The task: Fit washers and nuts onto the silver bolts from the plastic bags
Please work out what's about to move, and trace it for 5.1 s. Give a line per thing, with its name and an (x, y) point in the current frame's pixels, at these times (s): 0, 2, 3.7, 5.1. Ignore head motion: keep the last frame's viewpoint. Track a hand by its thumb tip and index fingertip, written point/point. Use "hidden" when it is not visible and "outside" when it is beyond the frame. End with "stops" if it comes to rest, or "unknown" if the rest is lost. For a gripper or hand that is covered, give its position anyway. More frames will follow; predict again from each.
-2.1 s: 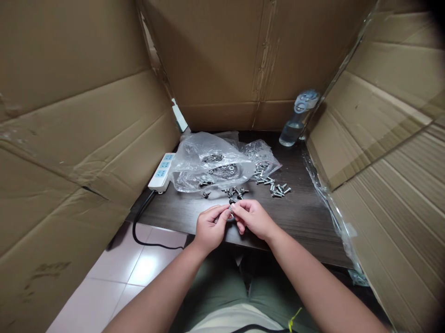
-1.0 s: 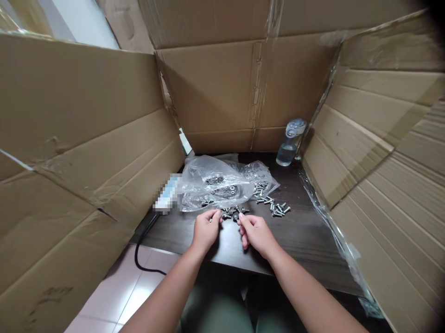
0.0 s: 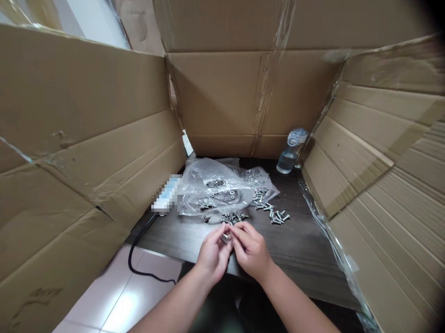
silver bolt: (227, 237) (213, 226) (220, 227) (232, 232)
left hand: (226, 224)/(228, 225) (214, 226)/(216, 226) (216, 231)/(219, 225) (230, 232)/(231, 230)
right hand: (236, 238)/(225, 230) (223, 203)/(218, 204) (223, 198)/(223, 200) (238, 235)/(232, 232)

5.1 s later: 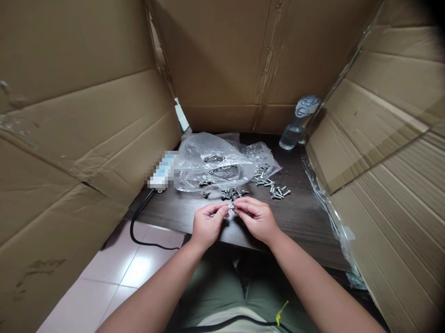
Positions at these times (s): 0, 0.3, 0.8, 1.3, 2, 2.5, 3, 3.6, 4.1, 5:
right hand: (236, 210)/(231, 208) (238, 211)/(230, 208) (240, 202)/(232, 207) (239, 202)/(237, 216) (234, 214)/(233, 210) (238, 210)/(234, 209) (240, 205)/(236, 210) (240, 204)/(236, 208) (240, 200)/(237, 217) (236, 210)/(233, 210)

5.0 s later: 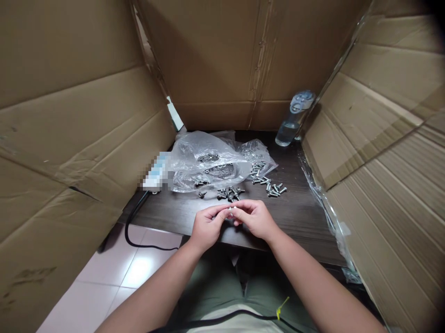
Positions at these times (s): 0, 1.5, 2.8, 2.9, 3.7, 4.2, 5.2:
right hand: (230, 210)/(229, 210) (231, 211)/(233, 209) (232, 206)/(232, 216) (233, 204)/(235, 218) (231, 209)/(232, 215) (231, 210)/(232, 216) (230, 213)/(231, 210)

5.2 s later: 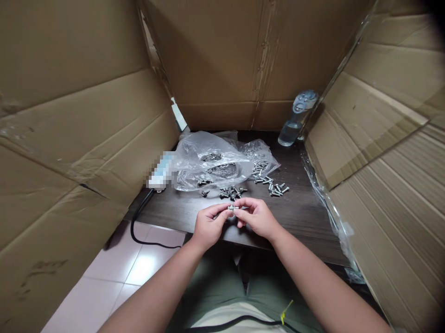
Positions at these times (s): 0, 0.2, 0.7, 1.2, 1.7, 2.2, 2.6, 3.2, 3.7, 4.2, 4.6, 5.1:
right hand: (232, 212)/(233, 209) (236, 201)/(238, 218) (235, 202)/(238, 219) (234, 205)/(236, 218) (233, 206)/(235, 217) (232, 210)/(233, 210) (232, 213)/(232, 208) (233, 212)/(233, 208) (233, 210)/(232, 208) (233, 207)/(233, 210) (233, 206)/(235, 218) (232, 210)/(233, 212)

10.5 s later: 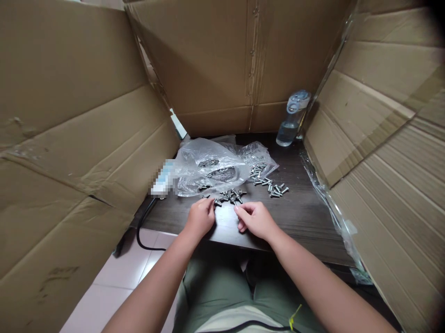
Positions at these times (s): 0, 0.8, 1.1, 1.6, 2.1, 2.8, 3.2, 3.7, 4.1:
silver bolt: hidden (225, 216) (227, 217) (231, 215) (233, 215) (212, 205) stops
left hand: (213, 203)/(218, 203) (216, 199)/(228, 202) (214, 201)/(229, 201) (229, 207)/(232, 206) (234, 216)/(236, 215) (211, 206)/(213, 208) (213, 206)/(214, 211) (215, 208)/(217, 208) (213, 206)/(215, 207)
right hand: (234, 207)/(236, 218) (233, 223)/(227, 219) (230, 223)/(228, 219) (237, 214)/(231, 214) (235, 209)/(231, 211) (214, 171)/(215, 173) (216, 169)/(215, 169) (221, 174)/(219, 173) (217, 188)/(219, 190)

